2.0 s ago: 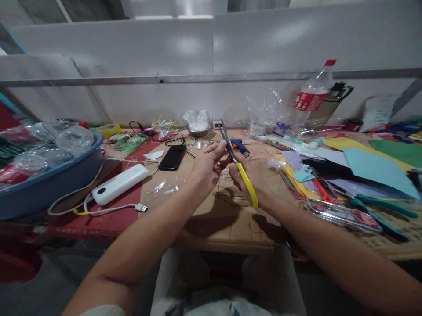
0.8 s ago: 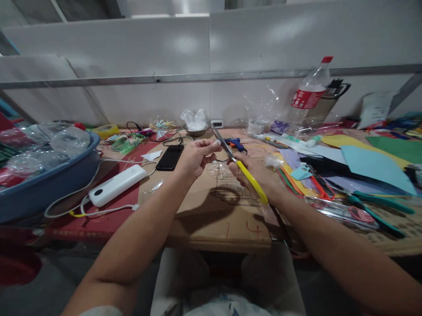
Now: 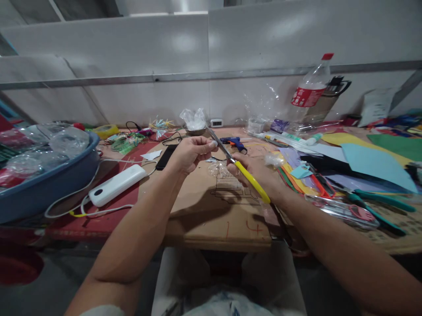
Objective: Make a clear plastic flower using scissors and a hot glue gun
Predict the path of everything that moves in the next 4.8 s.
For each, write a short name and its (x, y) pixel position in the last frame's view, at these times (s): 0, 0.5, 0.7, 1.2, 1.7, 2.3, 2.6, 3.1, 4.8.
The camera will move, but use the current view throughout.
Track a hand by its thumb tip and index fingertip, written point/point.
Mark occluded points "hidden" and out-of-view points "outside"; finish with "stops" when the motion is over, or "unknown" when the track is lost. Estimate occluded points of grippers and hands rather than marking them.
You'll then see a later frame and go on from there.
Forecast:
scissors with yellow and red handles: (235, 162) (234, 164) (233, 165) (232, 166) (245, 152) (251, 152) (258, 147) (239, 159) (234, 162)
small clear plastic piece: (214, 145) (212, 148) (211, 148) (210, 149) (202, 141) (229, 160) (235, 156) (206, 134) (213, 138)
left hand: (219, 144)/(212, 147) (215, 147)/(208, 149) (215, 149)/(207, 149) (214, 149)/(207, 150) (205, 142)/(199, 143) (233, 162)/(229, 163) (238, 155)/(233, 161) (210, 132)/(205, 140) (217, 136)/(212, 143)
right hand: (223, 164)/(229, 171) (220, 169)/(233, 174) (220, 169)/(234, 175) (220, 172)/(228, 174) (234, 162)/(234, 153) (230, 158)/(237, 149) (236, 153)/(241, 151) (226, 161)/(227, 160) (224, 163)/(225, 169)

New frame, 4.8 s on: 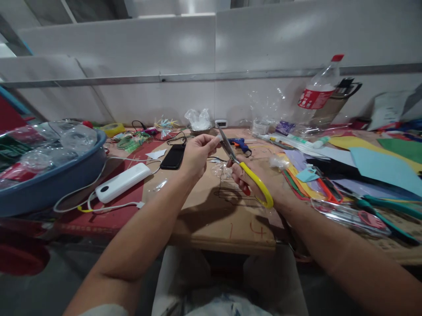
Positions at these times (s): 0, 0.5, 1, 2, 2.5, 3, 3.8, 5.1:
scissors with yellow and red handles: (239, 163) hidden hidden (240, 163) (267, 147) (268, 148) hidden (261, 149)
small clear plastic piece: (219, 139) (226, 144) (224, 144) (215, 141) (228, 152) (238, 157) (212, 139) (240, 159)
left hand: (223, 136)/(217, 144) (231, 142)/(224, 148) (230, 144)/(221, 148) (219, 141)/(211, 146) (235, 150)/(228, 154) (241, 153)/(237, 163) (216, 136)/(210, 139) (241, 155)/(239, 162)

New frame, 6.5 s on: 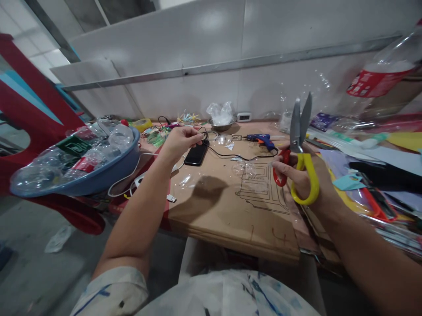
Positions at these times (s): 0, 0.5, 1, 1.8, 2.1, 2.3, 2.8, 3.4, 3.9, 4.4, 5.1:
scissors with yellow and red handles: (298, 154) (299, 153) (302, 152) (308, 149) (312, 148) (313, 148) (311, 147) (315, 146) (309, 147) (300, 149) (293, 150)
small clear plastic piece: (204, 136) (214, 135) (220, 138) hidden hidden hidden hidden hidden hidden hidden hidden
small clear plastic piece: (236, 159) (236, 159) (236, 159) (236, 159) (236, 159) (236, 159) (247, 155) (260, 149) (257, 146) (269, 159) (266, 159)
left hand: (205, 136)/(202, 140) (211, 138)/(212, 139) (220, 144)/(221, 142) (237, 146)/(237, 147) (246, 154)/(254, 158) (247, 158)/(254, 163) (253, 156)/(254, 158) (255, 161)/(257, 162) (263, 142)/(258, 143) (266, 157)/(261, 155) (265, 160)/(261, 157)
right hand: (271, 162)/(281, 149) (271, 163)/(279, 151) (273, 162)/(283, 147) (278, 157)/(287, 146) (281, 155)/(292, 144) (282, 155)/(293, 142) (281, 155)/(292, 143) (284, 152)/(296, 141) (282, 152)/(291, 144) (274, 154)/(282, 147) (270, 154)/(279, 149)

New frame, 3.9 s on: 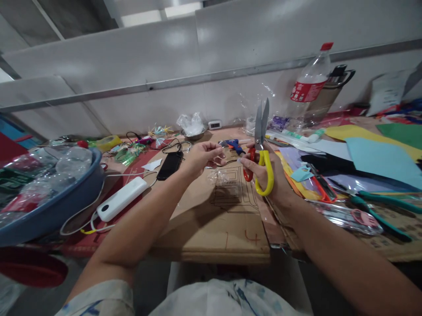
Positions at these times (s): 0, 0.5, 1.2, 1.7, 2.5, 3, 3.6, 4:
scissors with yellow and red handles: (260, 150) (253, 153) (249, 154) (251, 153) (252, 154) (254, 154) (253, 155) (256, 152)
small clear plastic piece: (222, 153) (233, 164) (231, 165) (231, 165) (230, 165) (234, 165) (232, 165) (230, 163)
left hand: (225, 149)/(221, 151) (227, 163)/(224, 161) (228, 166)/(226, 163) (230, 167)/(227, 162) (232, 168)/(226, 163) (230, 165)/(231, 168) (235, 167)/(232, 170) (231, 164)/(228, 167)
right hand: (239, 157)/(247, 148) (233, 160)/(240, 153) (230, 160)/(239, 154) (228, 160)/(239, 155) (233, 159)/(239, 154) (234, 159)/(240, 158) (231, 160)/(238, 156) (237, 153)/(240, 155)

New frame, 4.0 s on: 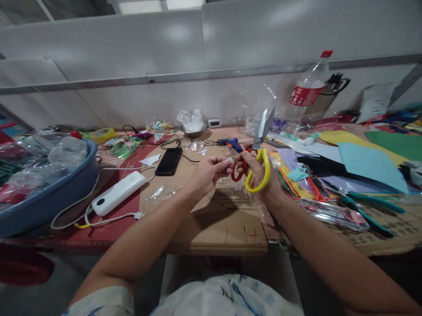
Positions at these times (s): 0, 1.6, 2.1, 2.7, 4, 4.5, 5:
scissors with yellow and red handles: (258, 150) (253, 152) (249, 146) (239, 142) (240, 143) (225, 160) (222, 162)
small clear plastic piece: (231, 161) (232, 161) (227, 156) (220, 153) (221, 153) (201, 139) (207, 143)
left hand: (234, 161)/(229, 164) (235, 162)/(230, 165) (227, 157)/(222, 159) (222, 153)/(218, 155) (221, 151)/(216, 153) (202, 138)/(200, 141) (210, 141)/(205, 144)
right hand: (241, 150)/(242, 153) (233, 159)/(238, 153) (227, 151)/(234, 145) (219, 148)/(227, 142) (223, 146)/(229, 141) (212, 165)/(213, 158) (209, 167)/(209, 162)

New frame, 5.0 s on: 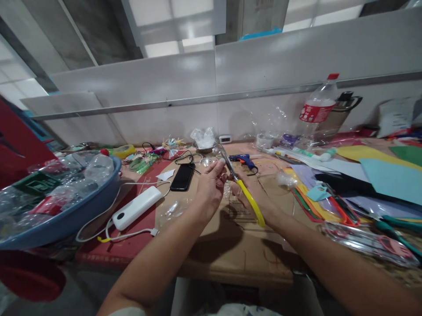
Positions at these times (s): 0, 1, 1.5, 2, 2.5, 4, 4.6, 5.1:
scissors with yellow and red handles: (238, 181) (238, 181) (240, 180) (241, 181) (243, 181) (260, 165) (266, 165) (259, 167)
small clear plastic piece: (223, 162) (222, 163) (221, 163) (220, 163) (220, 167) (223, 174) (241, 174) (237, 173)
left hand: (226, 160)/(221, 163) (225, 161)/(221, 164) (225, 161)/(221, 164) (223, 162)/(218, 166) (223, 167)/(217, 169) (227, 175)/(221, 175) (244, 176)/(241, 177) (238, 173)/(231, 175)
right hand: (226, 186)/(224, 180) (227, 186)/(225, 182) (228, 186)/(227, 185) (229, 186)/(232, 188) (232, 188)/(231, 186) (240, 176)/(245, 164) (243, 170)/(246, 168) (242, 170)/(248, 164)

